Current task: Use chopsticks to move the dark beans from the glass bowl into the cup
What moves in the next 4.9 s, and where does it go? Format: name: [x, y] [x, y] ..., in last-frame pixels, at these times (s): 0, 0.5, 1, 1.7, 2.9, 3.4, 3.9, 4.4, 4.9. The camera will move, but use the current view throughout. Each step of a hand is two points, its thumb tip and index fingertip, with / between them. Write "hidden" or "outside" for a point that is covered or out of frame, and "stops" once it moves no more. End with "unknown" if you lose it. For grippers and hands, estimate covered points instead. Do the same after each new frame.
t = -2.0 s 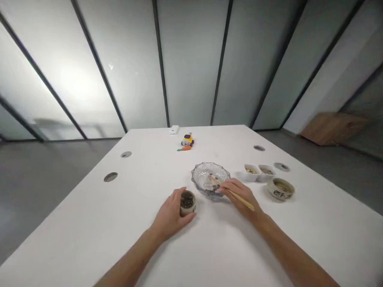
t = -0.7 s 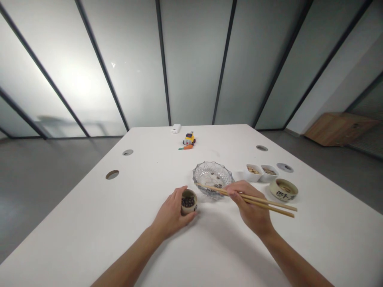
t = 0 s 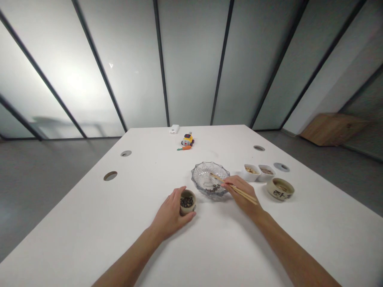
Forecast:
pair of wooden chopsticks: [235, 188] [244, 187] [243, 194] [245, 194] [249, 200] [244, 192] [242, 189] [238, 189] [244, 188]
right hand: [224, 185]/[223, 187] [231, 181]/[228, 184] [229, 189]/[229, 191] [230, 189]/[230, 191] [231, 192]/[229, 197] [230, 188]/[229, 193] [230, 186]/[229, 187] [227, 186]/[227, 188] [233, 183]/[231, 186]

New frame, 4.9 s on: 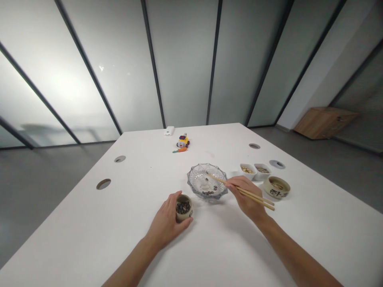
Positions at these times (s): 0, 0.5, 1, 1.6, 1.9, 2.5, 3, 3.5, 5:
pair of wooden chopsticks: [241, 190] [241, 203] [231, 196] [231, 196] [236, 197] [250, 187] [232, 179] [234, 175] [228, 187]
right hand: [229, 185]/[227, 188] [224, 195]/[223, 196] [220, 193]/[220, 195] [220, 193]/[219, 195] [224, 190]/[223, 192] [232, 179]/[233, 181] [220, 173]/[220, 177] [222, 170]/[223, 175] [217, 185]/[218, 189]

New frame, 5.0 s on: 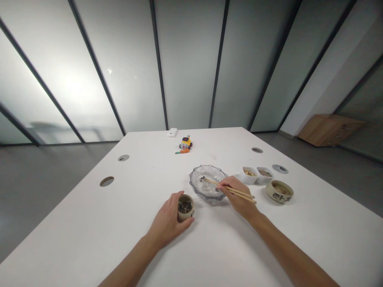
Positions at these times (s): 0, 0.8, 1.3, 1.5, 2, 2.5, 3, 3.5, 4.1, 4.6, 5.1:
pair of wooden chopsticks: [230, 189] [234, 193] [242, 195] [239, 199] [227, 193] [226, 194] [225, 194] [227, 193] [230, 191] [233, 195] [232, 194]

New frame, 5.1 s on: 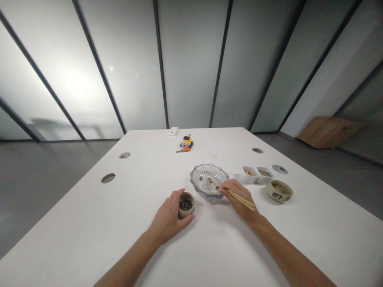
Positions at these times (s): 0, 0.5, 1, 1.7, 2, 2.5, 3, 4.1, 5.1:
pair of wooden chopsticks: [232, 193] [235, 193] [234, 194] [228, 196] [226, 198] [233, 193] [242, 195] [229, 193] [227, 193]
right hand: [221, 190]/[221, 193] [224, 189]/[223, 191] [222, 190]/[221, 192] [217, 194]/[215, 195] [216, 194]/[213, 195] [223, 187]/[220, 190] [227, 188]/[224, 191] [218, 188]/[215, 189] [216, 191]/[214, 193]

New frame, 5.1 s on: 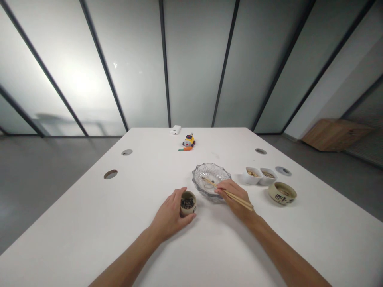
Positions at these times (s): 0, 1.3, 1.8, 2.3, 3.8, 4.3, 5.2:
pair of wooden chopsticks: [229, 193] [238, 193] [238, 198] [236, 198] [245, 195] [252, 197] [246, 195]
right hand: [217, 191]/[216, 193] [225, 186]/[221, 189] [225, 193]/[224, 195] [224, 194]/[224, 196] [231, 188]/[229, 192] [235, 190]/[235, 196] [232, 190]/[233, 197]

